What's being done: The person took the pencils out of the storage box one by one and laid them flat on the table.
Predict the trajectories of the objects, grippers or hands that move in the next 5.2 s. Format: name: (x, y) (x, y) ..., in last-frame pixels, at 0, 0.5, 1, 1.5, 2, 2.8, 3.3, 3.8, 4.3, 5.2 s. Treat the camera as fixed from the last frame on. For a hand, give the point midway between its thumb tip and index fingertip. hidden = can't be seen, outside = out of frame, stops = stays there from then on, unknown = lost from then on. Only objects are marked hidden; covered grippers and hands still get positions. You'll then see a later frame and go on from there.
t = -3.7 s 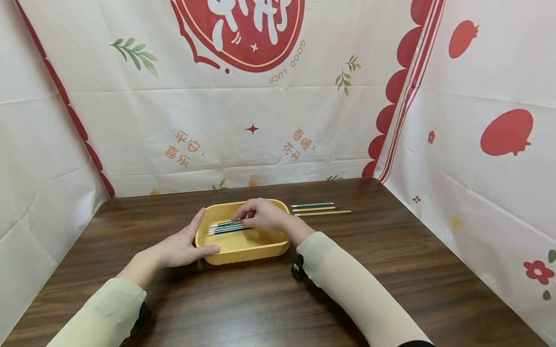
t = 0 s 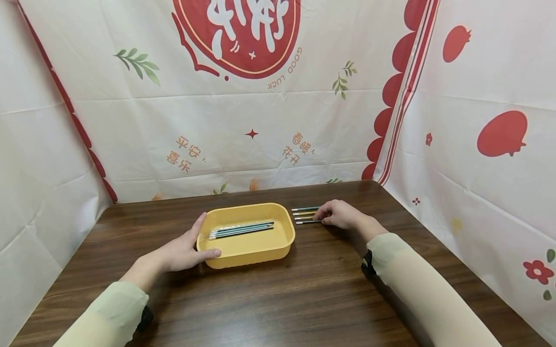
right hand: (327, 221) (327, 220) (321, 213) (302, 210) (278, 210) (253, 215) (248, 226) (249, 233) stops

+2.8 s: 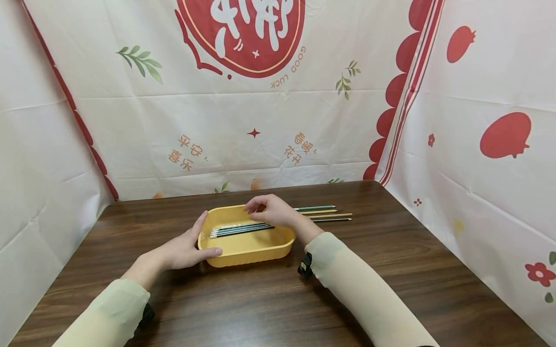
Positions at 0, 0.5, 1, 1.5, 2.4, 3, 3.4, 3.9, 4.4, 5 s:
dark blue pencil: (244, 231) (244, 231) (244, 231) (243, 236) (245, 236) (243, 230) (243, 219) (259, 210) (292, 210) (322, 213)
right hand: (256, 215) (250, 225) (252, 232) (252, 236) (253, 236) (250, 231) (250, 221) (267, 212) (300, 212) (331, 214)

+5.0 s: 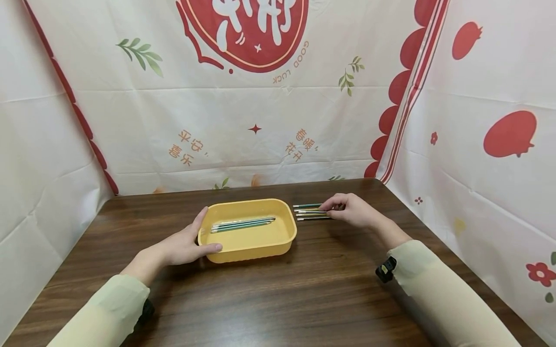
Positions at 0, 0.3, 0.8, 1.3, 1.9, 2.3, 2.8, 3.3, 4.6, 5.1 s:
dark blue pencil: (323, 211) (328, 219) (328, 223) stops
right hand: (332, 212) (333, 219) (332, 224) (331, 224) (331, 224) (331, 223) (316, 215) (289, 210) (246, 220) (247, 226)

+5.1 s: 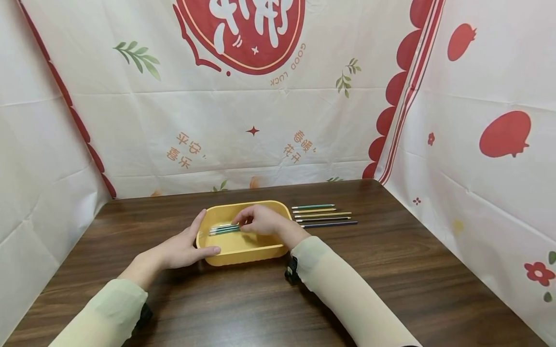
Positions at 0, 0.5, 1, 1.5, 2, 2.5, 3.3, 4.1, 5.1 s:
teal pencil: (234, 230) (234, 230) (240, 234) (241, 237) (242, 235) (239, 227) (265, 214) (322, 211) (333, 231)
right hand: (246, 228) (249, 231) (247, 234) (246, 235) (247, 234) (243, 228) (273, 214) (326, 211) (334, 231)

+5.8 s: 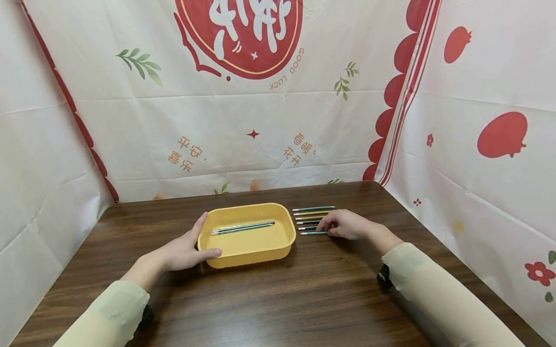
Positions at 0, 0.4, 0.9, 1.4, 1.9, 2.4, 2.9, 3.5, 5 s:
right hand: (332, 232) (332, 232) (330, 229) (314, 220) (292, 219) (265, 221) (251, 223) (249, 228) (250, 234)

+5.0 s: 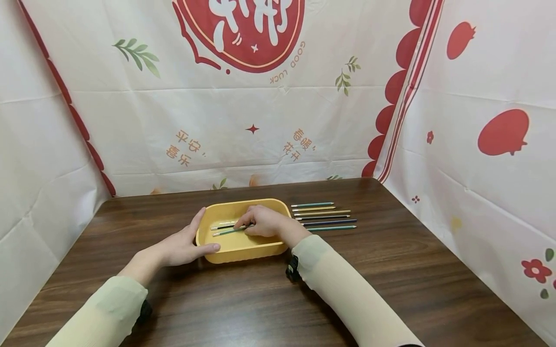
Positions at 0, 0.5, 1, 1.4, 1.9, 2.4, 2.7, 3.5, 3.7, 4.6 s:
teal pencil: (242, 229) (243, 232) (244, 229) (243, 224) (254, 212) (298, 214) (324, 214) (334, 235) stops
right hand: (249, 230) (249, 231) (250, 230) (247, 227) (261, 213) (304, 215) (329, 216) (339, 235) stops

